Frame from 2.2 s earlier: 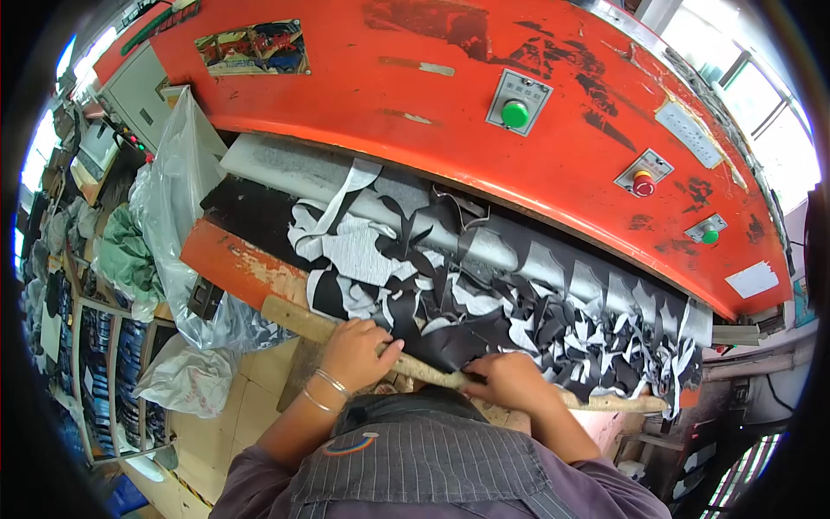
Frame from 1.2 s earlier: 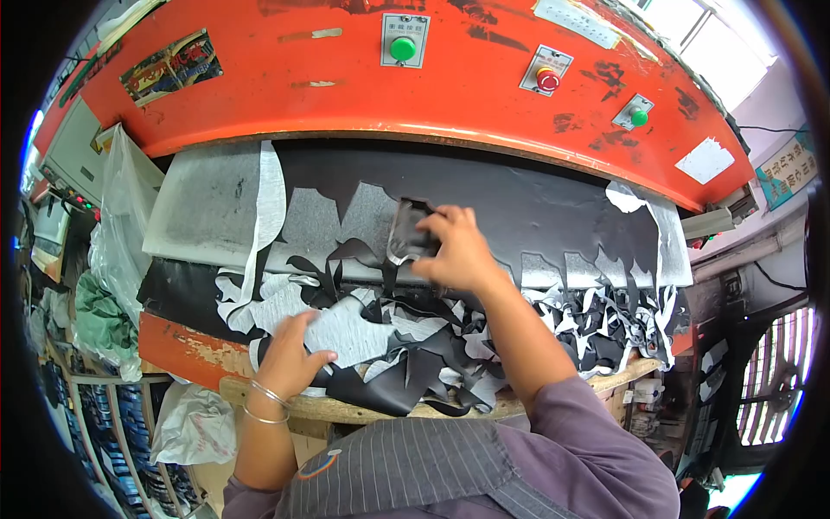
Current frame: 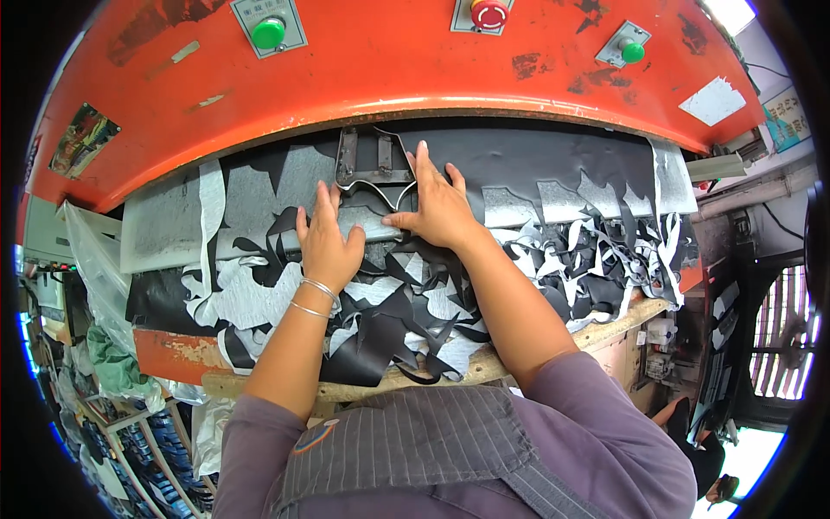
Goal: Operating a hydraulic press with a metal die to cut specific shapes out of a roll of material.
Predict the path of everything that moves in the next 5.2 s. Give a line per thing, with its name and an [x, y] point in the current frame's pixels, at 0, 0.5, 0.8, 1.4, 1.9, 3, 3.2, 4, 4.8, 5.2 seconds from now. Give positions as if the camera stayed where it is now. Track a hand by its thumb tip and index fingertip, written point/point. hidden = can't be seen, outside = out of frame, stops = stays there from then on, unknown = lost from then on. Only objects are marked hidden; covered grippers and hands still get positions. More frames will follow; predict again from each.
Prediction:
metal cutting die: [376, 166] [376, 166] [376, 166] [376, 166] [376, 166] [444, 158] [437, 160] [447, 161] hidden hidden
sliding press table with wooden handle: [396, 253] [407, 288] [407, 288] [397, 311] [372, 297] [404, 255] [404, 255] [444, 244] [468, 321] [457, 292]
left hand: [356, 229]/[318, 184] [321, 230]/[305, 205] [259, 177]/[265, 187] [424, 400]/[415, 387] [429, 411]/[423, 379] [347, 297]/[319, 232] [407, 243]/[377, 186] [423, 230]/[389, 174] [479, 385]/[469, 368] [470, 385]/[473, 368]
right hand: [386, 225]/[429, 144] [525, 188]/[543, 148] [740, 117]/[741, 107] [444, 395]/[446, 376] [409, 305]/[417, 250] [450, 194]/[455, 151] [444, 206]/[471, 138] [458, 212]/[496, 152] [531, 361]/[532, 325] [492, 378]/[490, 361]

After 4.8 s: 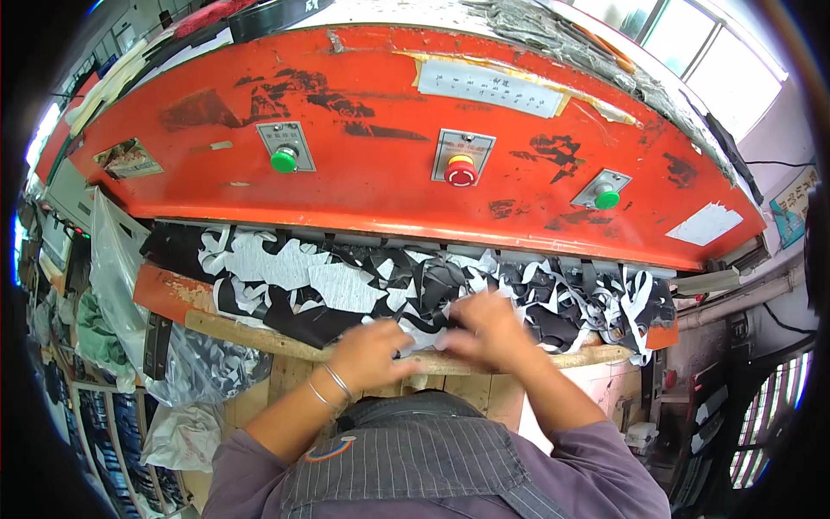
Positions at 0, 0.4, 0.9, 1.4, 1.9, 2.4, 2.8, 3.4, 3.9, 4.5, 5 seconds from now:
metal cutting die: hidden hidden [431, 175] [413, 208] [471, 178] [488, 175] [488, 175] [488, 175] hidden hidden [488, 178]
sliding press table with wooden handle: [412, 288] [416, 285] [437, 251] [441, 254] [441, 254] [441, 254] [445, 260] [434, 287] [434, 287] [426, 274] [432, 287]
grey-backed cut leather piece: hidden hidden hidden [421, 187] [411, 203] [356, 248] stops
left hand: [413, 356]/[408, 340] [408, 368]/[414, 349] [413, 305]/[413, 292] [404, 249]/[389, 184] [412, 214]/[391, 210] [381, 231]/[352, 180] [452, 224]/[437, 179] [443, 216]/[423, 178] [351, 137]/[332, 159] [438, 370]/[444, 346] [444, 327]/[444, 310]
right hand: [462, 340]/[467, 307] [432, 373]/[432, 351] [420, 207]/[430, 174] [408, 247]/[409, 225] [466, 209]/[476, 182] [481, 234]/[517, 188] [480, 227]/[519, 188] [498, 220]/[535, 183] [616, 126]/[665, 121] [457, 371]/[462, 353] [469, 212]/[486, 186]

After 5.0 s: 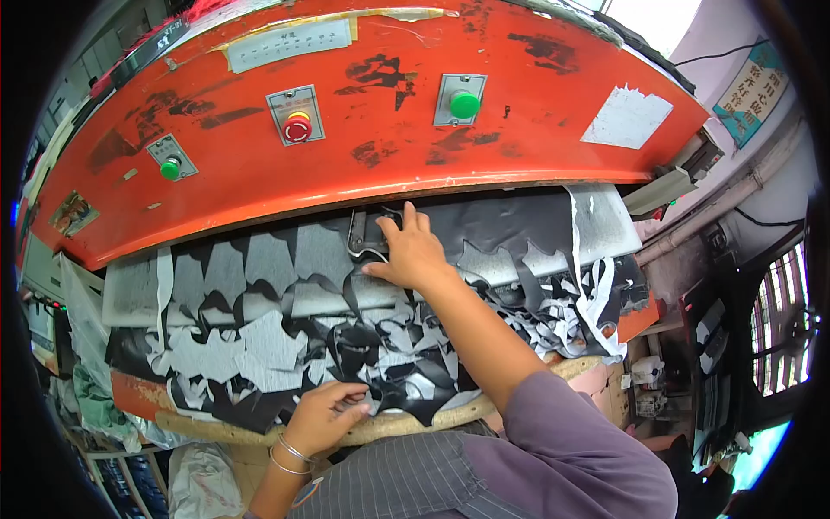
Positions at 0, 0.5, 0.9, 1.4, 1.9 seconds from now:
metal cutting die: [371, 234] [356, 263] [422, 215] [445, 208] [445, 208]
left hand: [364, 411]/[362, 392] [357, 295]/[349, 250] [390, 377]/[378, 330] [413, 272]/[374, 234] [419, 266]/[383, 223]
right hand: [367, 270]/[382, 230] [360, 312]/[366, 274] [423, 252]/[430, 212] [444, 276]/[472, 212] [447, 260]/[478, 197]

